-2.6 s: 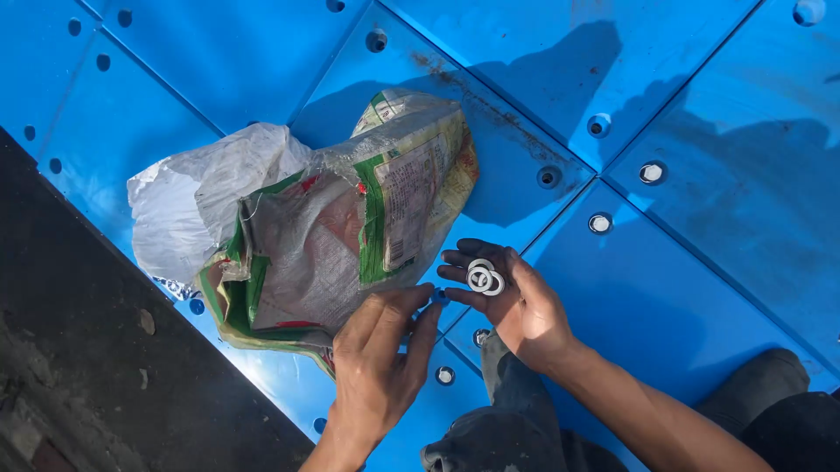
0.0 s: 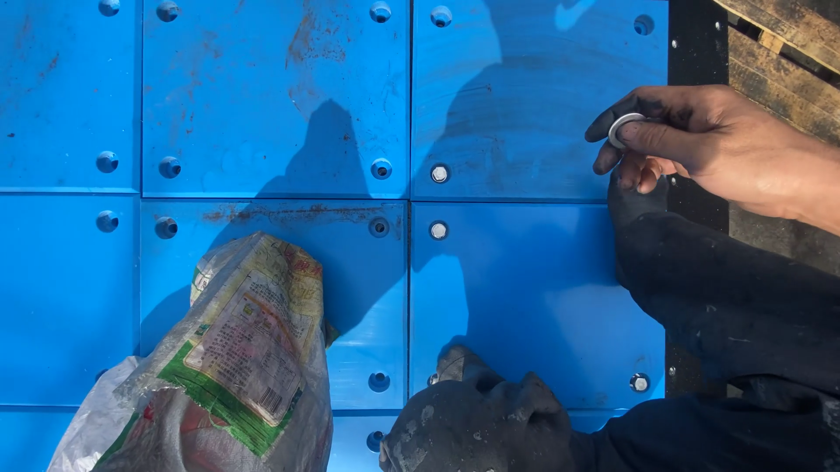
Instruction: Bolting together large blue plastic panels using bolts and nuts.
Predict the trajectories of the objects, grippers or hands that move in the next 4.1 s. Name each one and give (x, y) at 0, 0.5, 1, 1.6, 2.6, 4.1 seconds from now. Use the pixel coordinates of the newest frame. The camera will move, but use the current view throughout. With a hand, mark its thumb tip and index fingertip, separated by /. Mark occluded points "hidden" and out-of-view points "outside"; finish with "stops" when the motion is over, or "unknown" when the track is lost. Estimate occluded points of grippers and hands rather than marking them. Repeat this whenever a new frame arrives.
silver hex bolt: hidden hidden (214, 103) (484, 102) (527, 55) (641, 115)
silver hex bolt: hidden hidden (129, 145) hidden (460, 136) (460, 136)
flat metal washer: (626, 130) (644, 54) (573, 35) hidden (541, 64) (649, 118)
right hand: (624, 129)/(610, 149) (642, 42)/(621, 60) (568, 18)/(554, 39) (501, 109)/(482, 98) (549, 59)/(540, 63) (654, 109)/(634, 111)

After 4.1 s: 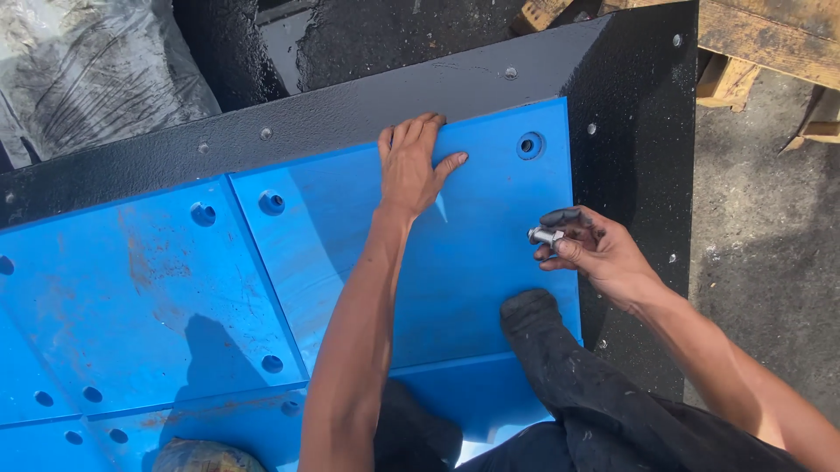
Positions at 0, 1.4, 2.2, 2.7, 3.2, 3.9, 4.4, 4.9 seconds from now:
silver hex bolt: (546, 237) (517, 147) (510, 147) (508, 144) (508, 146) (508, 148) (509, 140) (507, 138)
flat metal washer: (556, 241) (516, 150) (509, 148) (507, 146) hidden hidden hidden hidden
left hand: (465, 158)/(441, 115) (448, 159)/(429, 123) (442, 157)/(426, 125) (443, 156)/(425, 121) (341, 218)/(328, 175) (253, 452)/(231, 423) (308, 368)/(278, 352) (307, 338)/(286, 322)
right hand: (558, 237)/(542, 218) (526, 137)/(525, 123) (519, 155)/(514, 144) (509, 158)/(518, 141) (497, 152)/(521, 137) (512, 156)/(517, 140) (510, 144)/(524, 124) (500, 128)/(538, 124)

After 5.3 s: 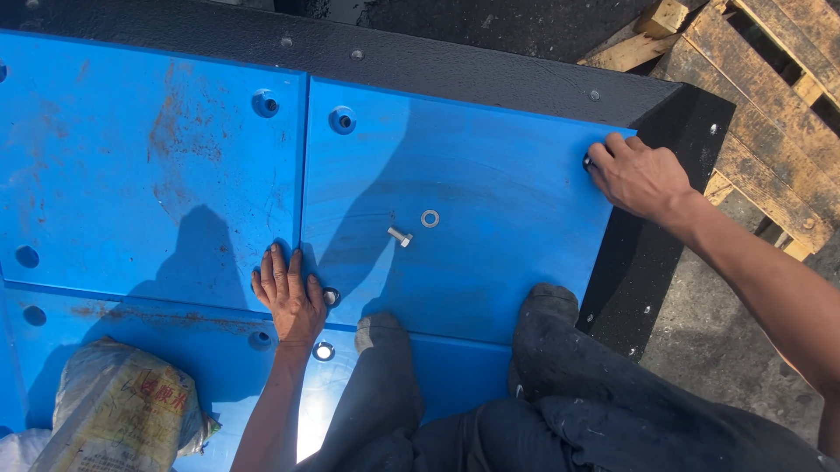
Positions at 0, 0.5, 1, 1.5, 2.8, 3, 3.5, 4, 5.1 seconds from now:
silver hex bolt: (588, 161) (592, 164) (592, 159) (592, 163) (612, 163) (612, 161) (612, 156) hidden (644, 203)
left hand: (311, 276)/(296, 250) (311, 276)/(295, 250) (310, 274)/(293, 248) (311, 276)/(295, 252) (329, 245)/(310, 220) (345, 229)/(334, 211) (319, 263)/(301, 241) (317, 263)/(297, 240) unknown
right hand: (589, 170)/(606, 155) (595, 176)/(606, 157) (582, 170)/(619, 161) (592, 175)/(608, 153) (609, 172)/(614, 154) (600, 164)/(621, 160) (613, 169)/(611, 153) (602, 172)/(610, 155) (491, 256)/(483, 230)

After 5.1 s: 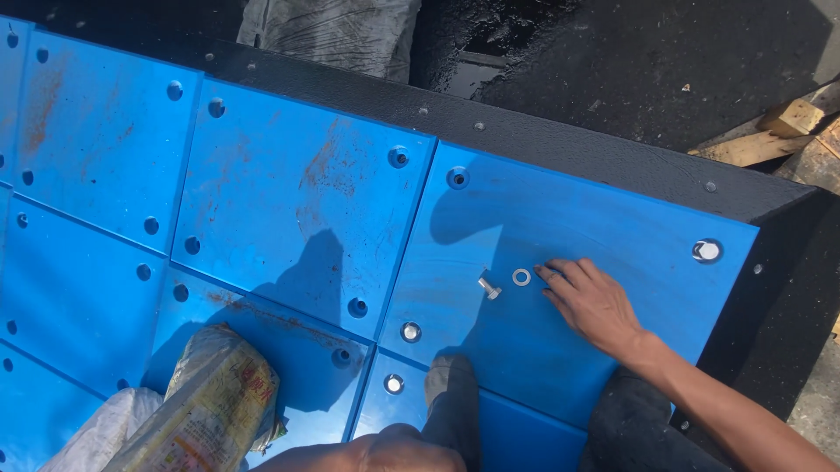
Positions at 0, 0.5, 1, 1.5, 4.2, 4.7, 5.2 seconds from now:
silver hex bolt: (488, 287) (488, 287) (488, 287) (481, 275) (565, 250) (472, 175) (486, 167)
flat metal washer: (521, 277) (527, 300) (538, 304) (550, 308) hidden (470, 172) (485, 164)
right hand: (549, 293)/(545, 269) (536, 308)/(528, 296) (543, 371)/(546, 352) (553, 307)/(541, 306) (544, 262)/(537, 244) (469, 186)/(469, 165) (483, 175)/(485, 155)

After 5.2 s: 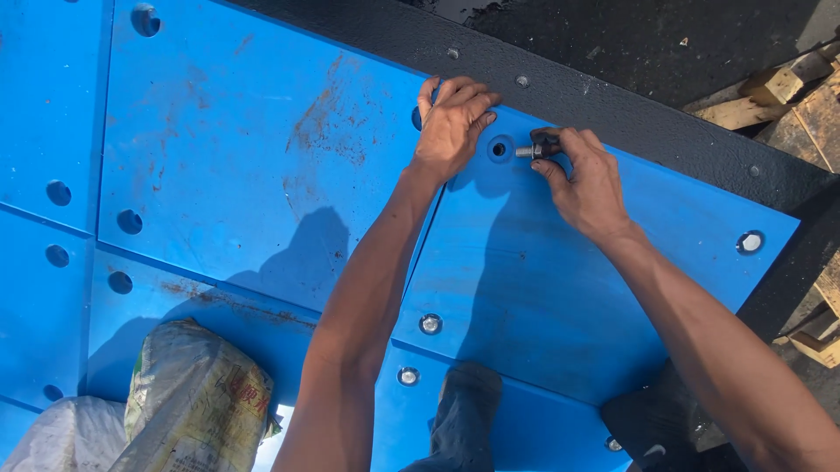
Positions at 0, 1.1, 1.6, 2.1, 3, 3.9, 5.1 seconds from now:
silver hex bolt: (530, 151) (572, 142) (510, 157) (497, 157) stops
flat metal washer: (537, 151) (579, 142) (513, 157) (495, 159) stops
right hand: (536, 167)/(540, 141) (576, 152)/(585, 133) (515, 168)/(511, 148) (507, 161)/(498, 150) (515, 159)/(503, 149) (495, 172)/(527, 149) (504, 179)/(518, 156)

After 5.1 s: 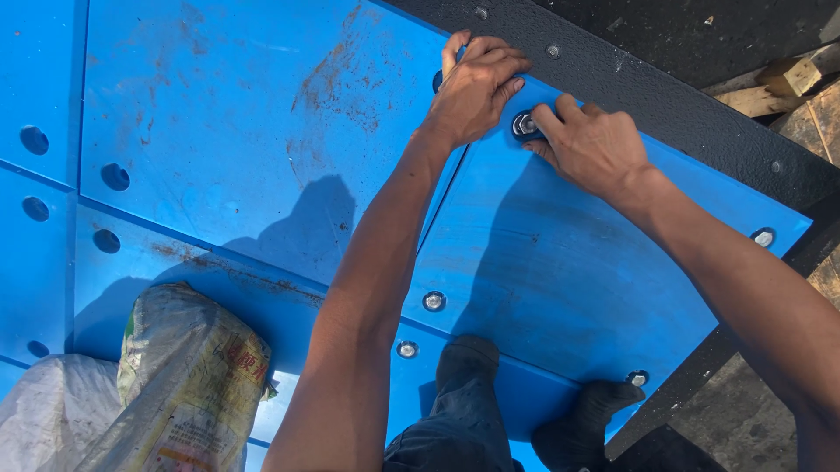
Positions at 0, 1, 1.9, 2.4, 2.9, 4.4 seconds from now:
right hand: (530, 151)/(546, 125) (516, 138)/(547, 126) (545, 129)/(532, 121) (546, 126)/(540, 108) (523, 122)/(544, 107) (511, 138)/(544, 131)

